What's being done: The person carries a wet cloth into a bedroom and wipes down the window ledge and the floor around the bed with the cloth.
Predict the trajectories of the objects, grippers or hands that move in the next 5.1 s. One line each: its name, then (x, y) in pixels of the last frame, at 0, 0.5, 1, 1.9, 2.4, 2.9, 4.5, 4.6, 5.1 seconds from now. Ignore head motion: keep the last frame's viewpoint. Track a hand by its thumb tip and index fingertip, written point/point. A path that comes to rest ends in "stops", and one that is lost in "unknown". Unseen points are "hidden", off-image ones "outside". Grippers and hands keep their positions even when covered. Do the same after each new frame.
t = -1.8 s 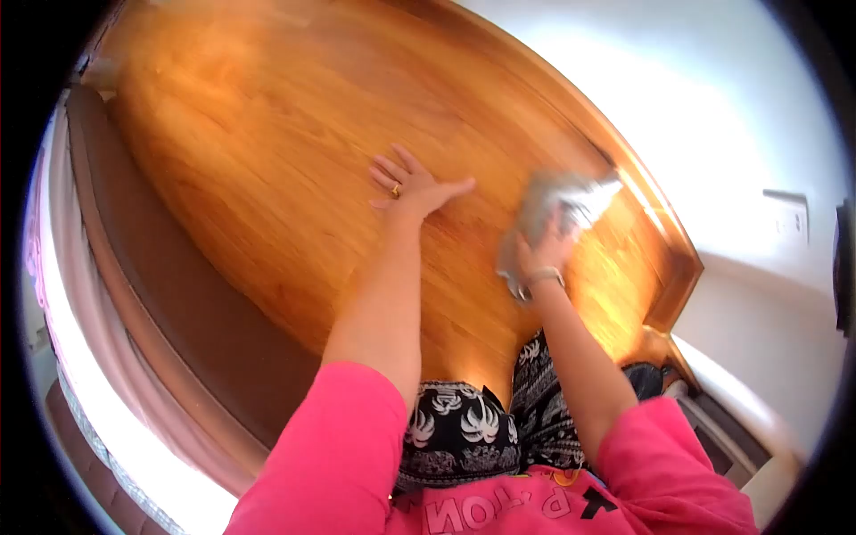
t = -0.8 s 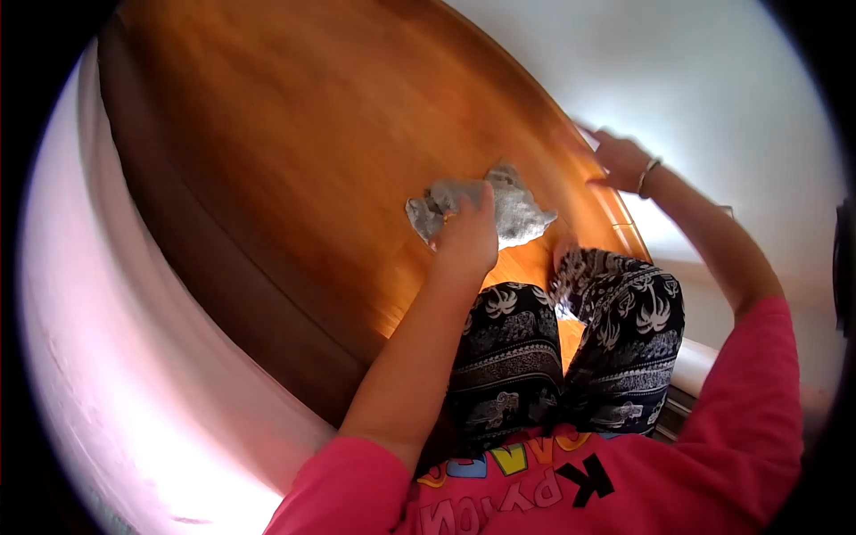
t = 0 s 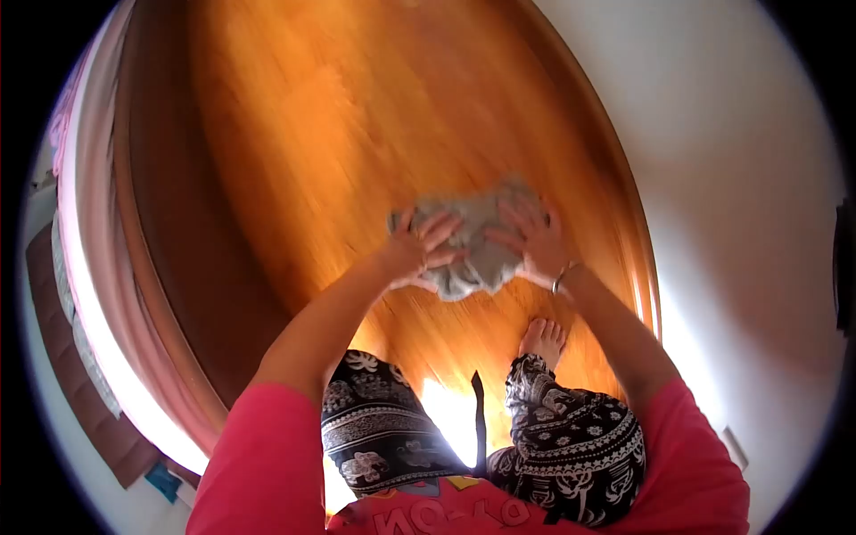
grey cleaning cloth: (471, 241) (440, 235) (349, 169) (287, 177) (417, 224) (524, 240) (364, 3) outside (344, 187)
left hand: (433, 288)/(462, 246) (418, 292)/(426, 243) (354, 197)/(331, 176) (312, 199)/(299, 167) (422, 262)/(430, 234) (510, 293)/(489, 274) (344, 16)/outside (283, 24)/outside (345, 251)/(334, 221)
right hand: (505, 266)/(486, 226) (474, 250)/(441, 231) (380, 166)/(348, 157) (333, 187)/(314, 165) (469, 263)/(448, 232) (558, 272)/(561, 256) (392, 1)/outside outside (372, 232)/(346, 211)

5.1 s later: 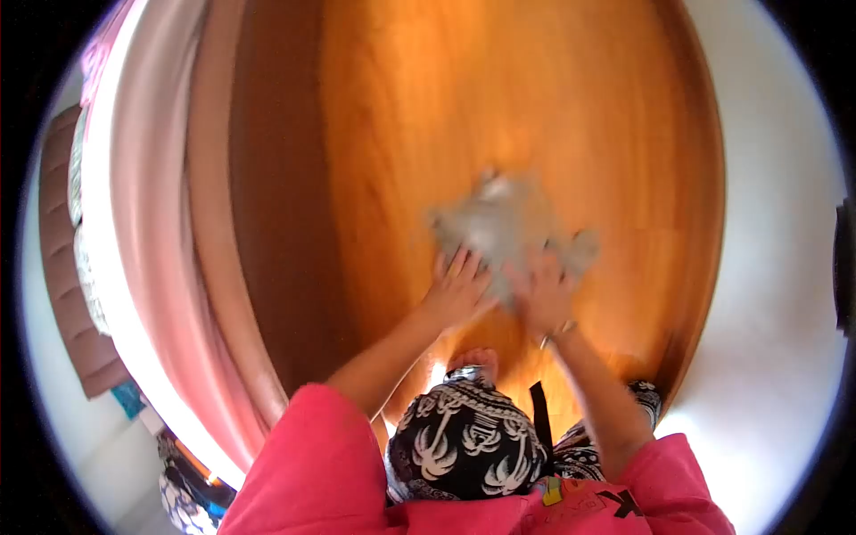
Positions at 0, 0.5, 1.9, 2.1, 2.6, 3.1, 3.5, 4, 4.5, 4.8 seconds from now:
grey cleaning cloth: (506, 234) (403, 251) (466, 174) (472, 179) (512, 105) (466, 186) (444, 40) outside (569, 132) (597, 114)
left hand: (490, 296)/(486, 263) (420, 332)/(387, 308) (486, 243)/(448, 198) (448, 252)/(447, 214) (500, 126)/(493, 98) (464, 248)/(421, 218) (447, 54)/(414, 38) (587, 43)/(584, 24) (561, 148)/(551, 126) outside
right hand: (521, 288)/(506, 262) (429, 331)/(396, 327) (513, 263)/(482, 219) (503, 236)/(475, 210) (546, 140)/(522, 91) (501, 253)/(475, 236) (447, 84)/(437, 65) (654, 70)/(620, 6) (588, 157)/(578, 130) (657, 7)/outside

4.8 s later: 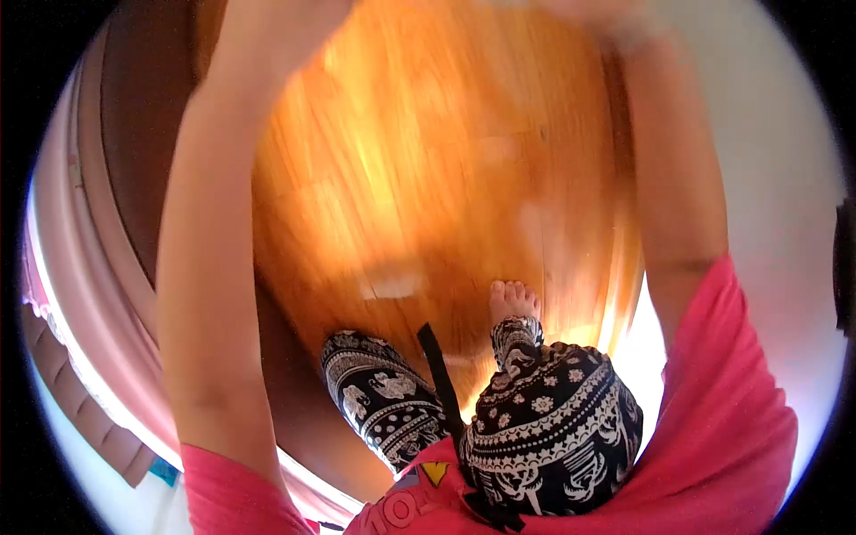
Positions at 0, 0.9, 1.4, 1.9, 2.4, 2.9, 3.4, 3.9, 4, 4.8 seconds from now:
grey cleaning cloth: (449, 151) (532, 68) (541, 205) (481, 65) (461, 136) (437, 130) (397, 74) (261, 159) (252, 162) outside
left hand: outside (523, 63)/(530, 45) (539, 282)/(552, 249) (459, 114)/(464, 66) (456, 210)/(452, 186) (163, 265)/(157, 216) (384, 189)/(426, 137) (268, 209)/(257, 207) (267, 188)/(250, 198) outside
right hand: (447, 33)/outside (564, 69)/(551, 39) (578, 259)/(578, 213) (497, 97)/(490, 48) (497, 223)/(474, 159) (500, 154)/(468, 136) (454, 120)/(425, 53) (290, 215)/(266, 162) (281, 211)/(247, 171) (247, 25)/outside

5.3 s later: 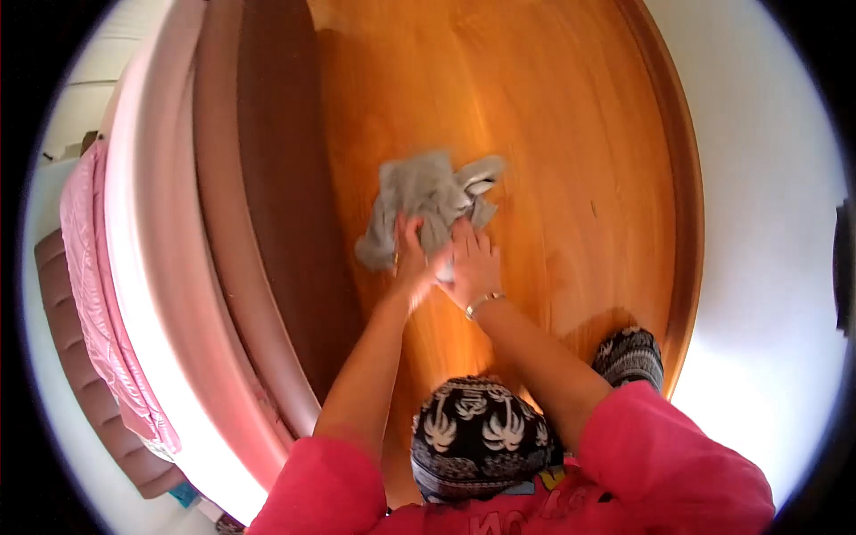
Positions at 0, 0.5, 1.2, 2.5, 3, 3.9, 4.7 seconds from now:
grey cleaning cloth: (425, 207) (517, 183) (578, 293) (483, 139) (621, 275) (550, 203) (555, 95)
left hand: (450, 248)/(422, 219) (509, 211)/(522, 175) (546, 345)/(571, 326) (482, 159)/(490, 127) (578, 317)/(606, 306) (522, 286)/(524, 252) unknown
right hand: (439, 277)/(467, 222) (565, 222)/(565, 183) (584, 323)/(594, 302) (506, 126)/(502, 112) (627, 329)/(646, 295) (569, 268)/(564, 229) (555, 136)/(563, 101)

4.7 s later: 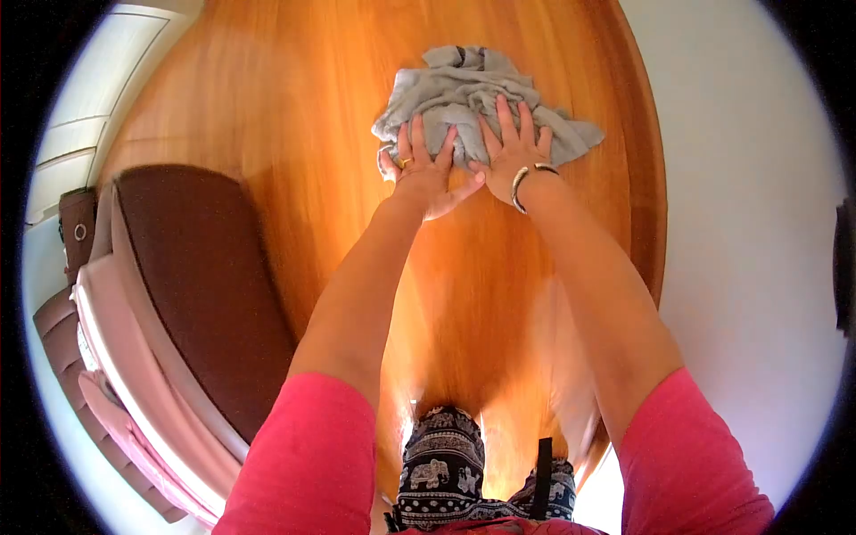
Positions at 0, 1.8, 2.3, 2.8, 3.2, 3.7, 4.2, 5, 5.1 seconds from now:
grey cleaning cloth: (471, 110) (564, 378) (560, 172) (429, 336) (400, 321) (357, 381) (309, 212) (305, 239) (307, 240)
right hand: (475, 159)/(481, 114) (559, 408)/(593, 390) (541, 195)/(571, 155) (461, 395)/(461, 361) (425, 350)/(409, 328) (368, 405)/(348, 406) (336, 255)/(313, 225) (339, 289)/(325, 264) (345, 292)/(325, 266)

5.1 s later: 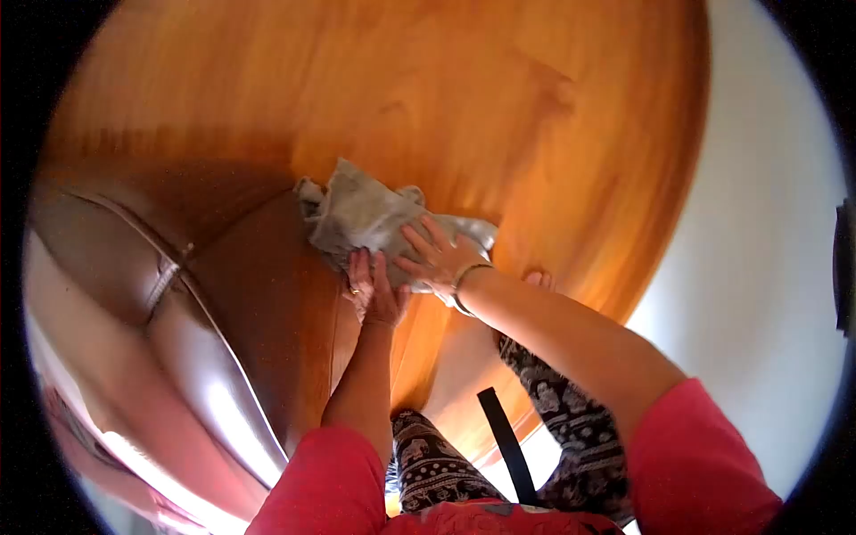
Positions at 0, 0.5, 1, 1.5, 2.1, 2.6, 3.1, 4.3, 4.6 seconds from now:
grey cleaning cloth: (381, 225) (390, 178) (394, 136) (451, 6) (570, 179) (587, 32) (632, 218) (587, 157) outside
left hand: (408, 282)/(376, 252) (433, 203)/(405, 169) (417, 216)/(389, 176) (463, 58)/(460, 15) (586, 265)/(592, 215) (595, 49)/(598, 34) (626, 268)/(636, 245) (548, 100)/(461, 44) (541, 123)/(470, 44)
right hand: (422, 295)/(397, 260) (457, 218)/(436, 187) (453, 228)/(421, 188) (474, 75)/(470, 28) (578, 277)/(592, 228) (619, 70)/(618, 43) (621, 272)/(649, 246) (563, 198)/(578, 161) outside

